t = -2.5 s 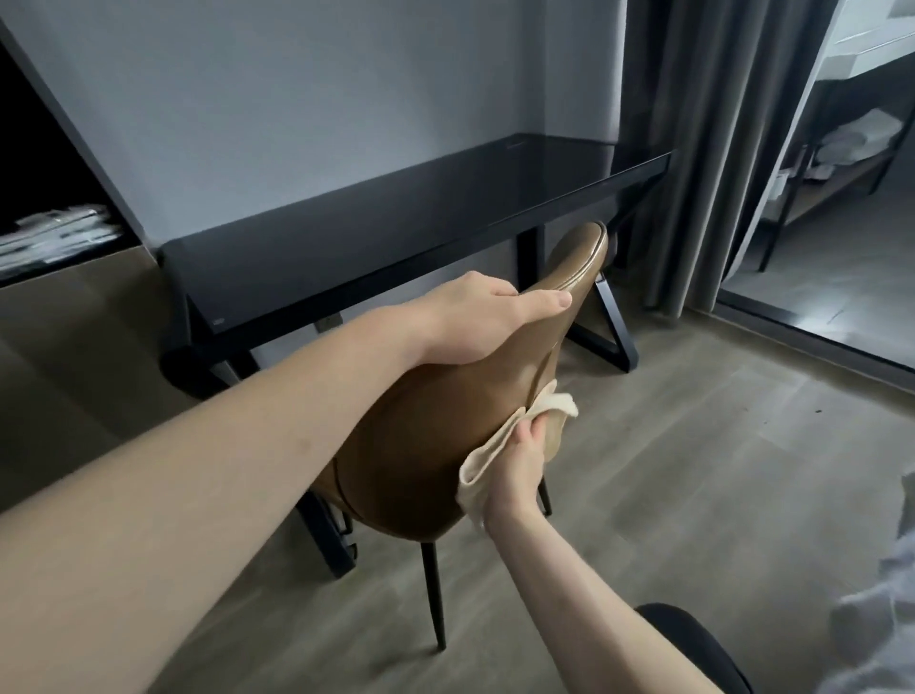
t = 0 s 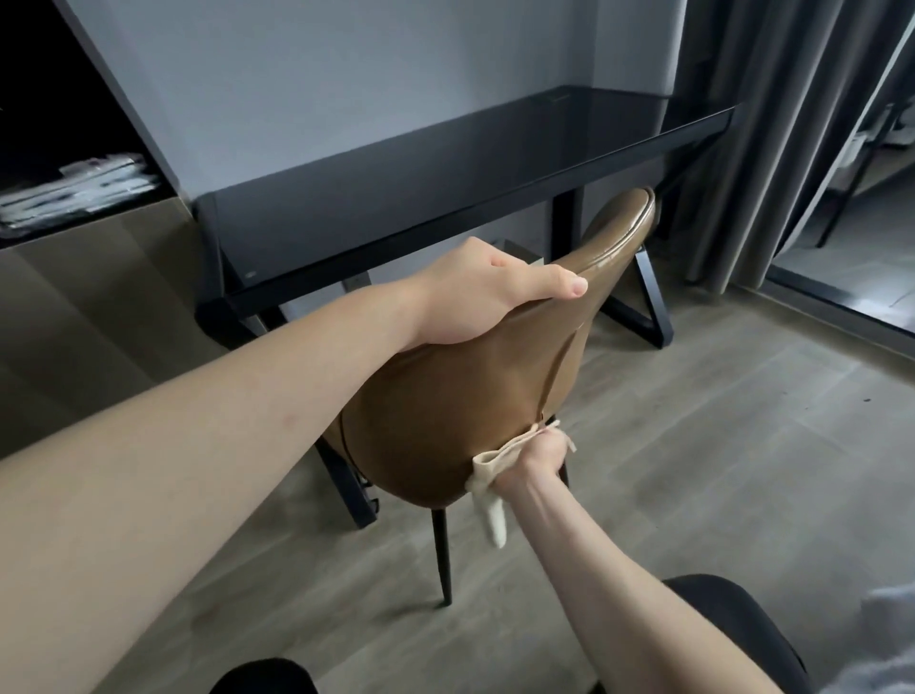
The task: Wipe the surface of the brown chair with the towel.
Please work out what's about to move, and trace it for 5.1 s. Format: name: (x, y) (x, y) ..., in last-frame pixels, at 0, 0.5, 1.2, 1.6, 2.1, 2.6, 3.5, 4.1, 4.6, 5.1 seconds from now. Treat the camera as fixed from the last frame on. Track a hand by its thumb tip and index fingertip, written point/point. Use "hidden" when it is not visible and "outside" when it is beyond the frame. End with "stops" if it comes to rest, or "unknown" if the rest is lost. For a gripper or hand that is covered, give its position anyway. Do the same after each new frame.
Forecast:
cream towel: (500, 469) (552, 420) (557, 378) (564, 383) (613, 283) (562, 368) (560, 383) (497, 382) (567, 367) (460, 440)
left hand: (588, 279)/(552, 324) (589, 286)/(537, 322) (593, 271)/(545, 314) (582, 273)/(559, 318) (568, 234)/(551, 289) (557, 238)/(558, 294) (542, 248)/(520, 311) (549, 252)/(529, 313) (545, 250)/(521, 308) (555, 247)/(525, 313)
right hand: (458, 457)/(481, 444) (570, 387)/(558, 372) (562, 350)/(585, 320) (589, 337)/(575, 327) (620, 276)/(653, 238) (582, 327)/(601, 300) (580, 343)/(586, 322) (499, 370)/(566, 336) (585, 344)/(593, 328) (492, 409)/(530, 392)

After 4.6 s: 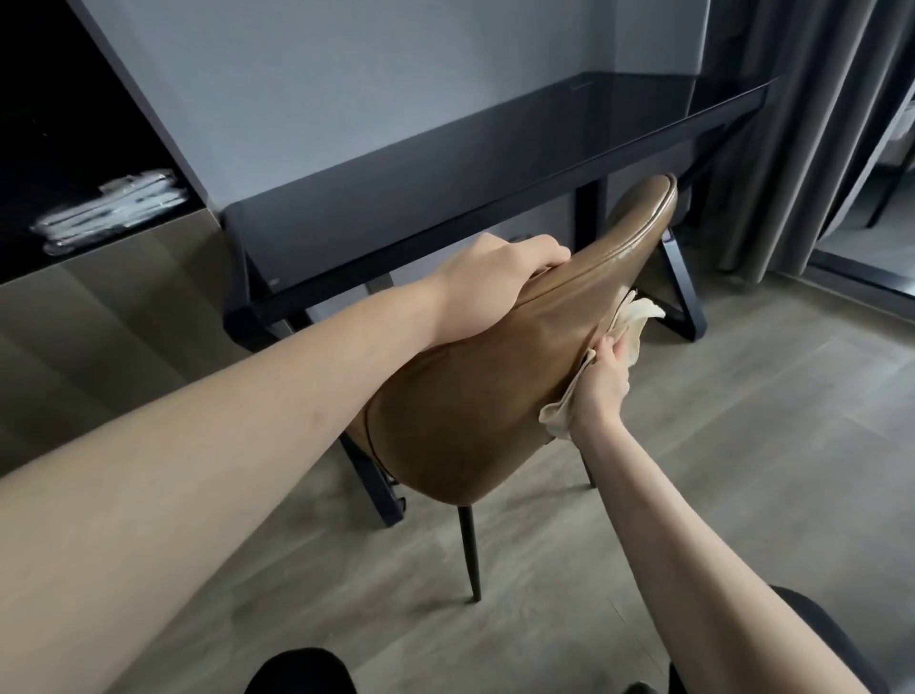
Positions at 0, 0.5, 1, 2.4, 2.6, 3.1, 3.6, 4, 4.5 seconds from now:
cream towel: (590, 366) (480, 444) (585, 378) (578, 386) (573, 391) (488, 446) (577, 404) (515, 459) (521, 461)
left hand: (561, 249)/(537, 310) (571, 245)/(542, 315) (564, 246)/(526, 307) (577, 230)/(559, 297) (572, 231)/(539, 282) (580, 229)/(562, 295) (570, 227)/(540, 280) (576, 232)/(533, 282) (574, 228)/(542, 287)
right hand: (609, 343)/(618, 325) (512, 412)/(551, 393) (600, 365)/(605, 334) (599, 343)/(605, 322) (597, 353)/(604, 332) (524, 395)/(548, 383) (614, 336)/(589, 336) (563, 379)/(548, 390) (590, 374)/(549, 376)

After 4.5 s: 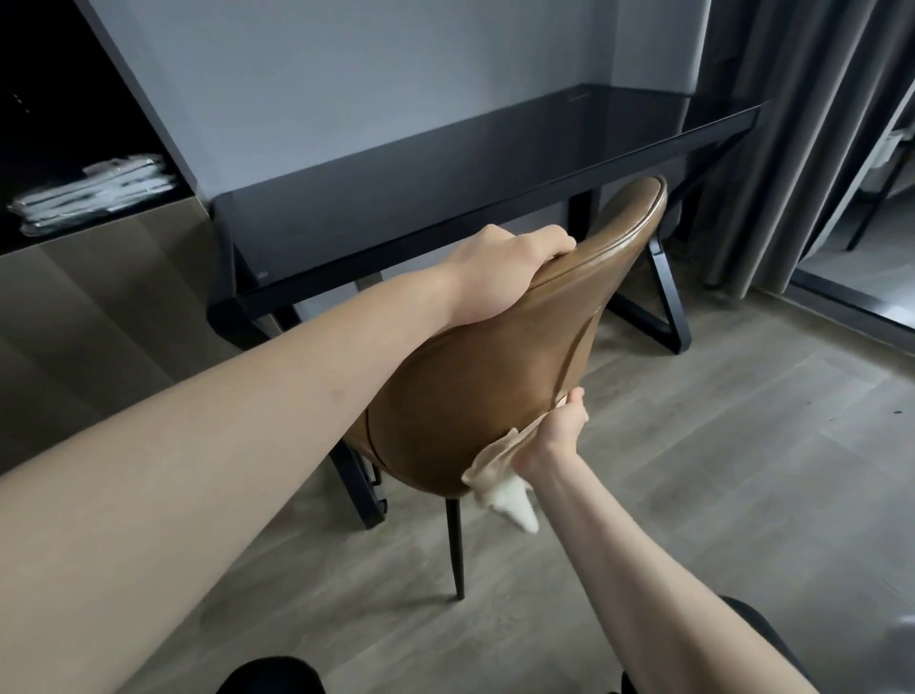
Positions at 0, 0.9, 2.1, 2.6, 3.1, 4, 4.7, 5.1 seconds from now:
cream towel: (506, 467) (457, 510) (552, 370) (541, 437) (487, 478) (596, 333) (595, 310) (576, 327)
left hand: (570, 236)/(536, 293) (577, 237)/(550, 301) (572, 233)/(552, 301) (567, 237)/(534, 286) (571, 237)/(545, 296) (571, 236)/(547, 295) (408, 301)/(437, 327) (420, 358)/(437, 322)
right hand: (578, 382)/(537, 382) (522, 425)/(480, 445) (587, 314)/(593, 302) (582, 369)/(567, 368) (556, 400)/(532, 409) (640, 256)/(620, 265) (546, 268)/(538, 221) (567, 297)/(520, 236)

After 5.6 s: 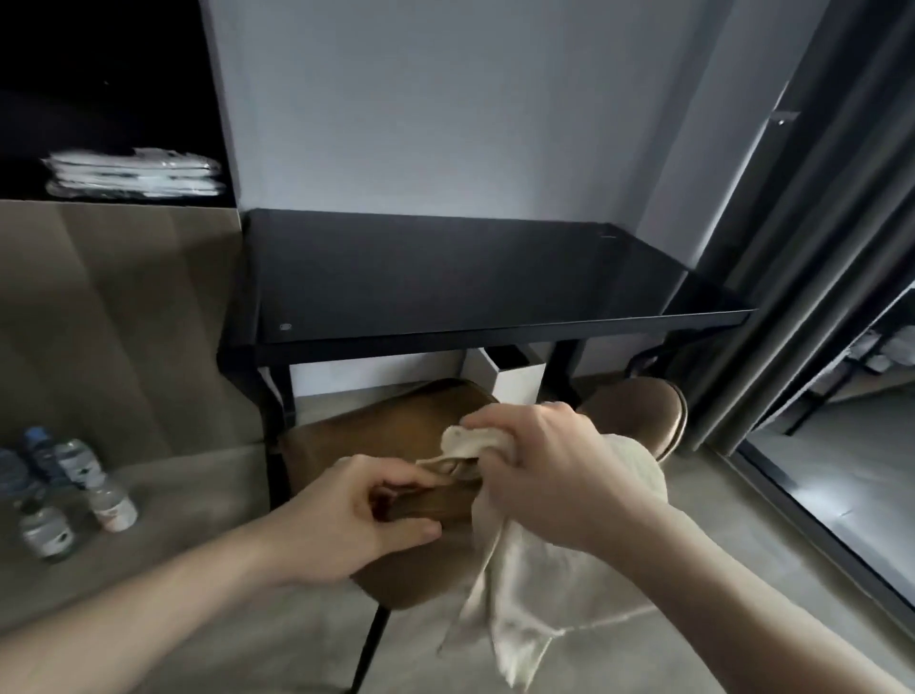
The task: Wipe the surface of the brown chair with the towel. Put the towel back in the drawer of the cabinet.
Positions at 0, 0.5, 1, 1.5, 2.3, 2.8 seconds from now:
cream towel: (550, 529) (529, 471) (414, 119) outside outside outside
left hand: (444, 528)/(459, 491) (412, 449)/(432, 440) (355, 118)/(393, 48) outside outside outside
right hand: (491, 449)/(456, 422) (567, 467)/(558, 468) (382, 106)/(426, 137) outside (23, 104)/(52, 119) outside/(33, 171)

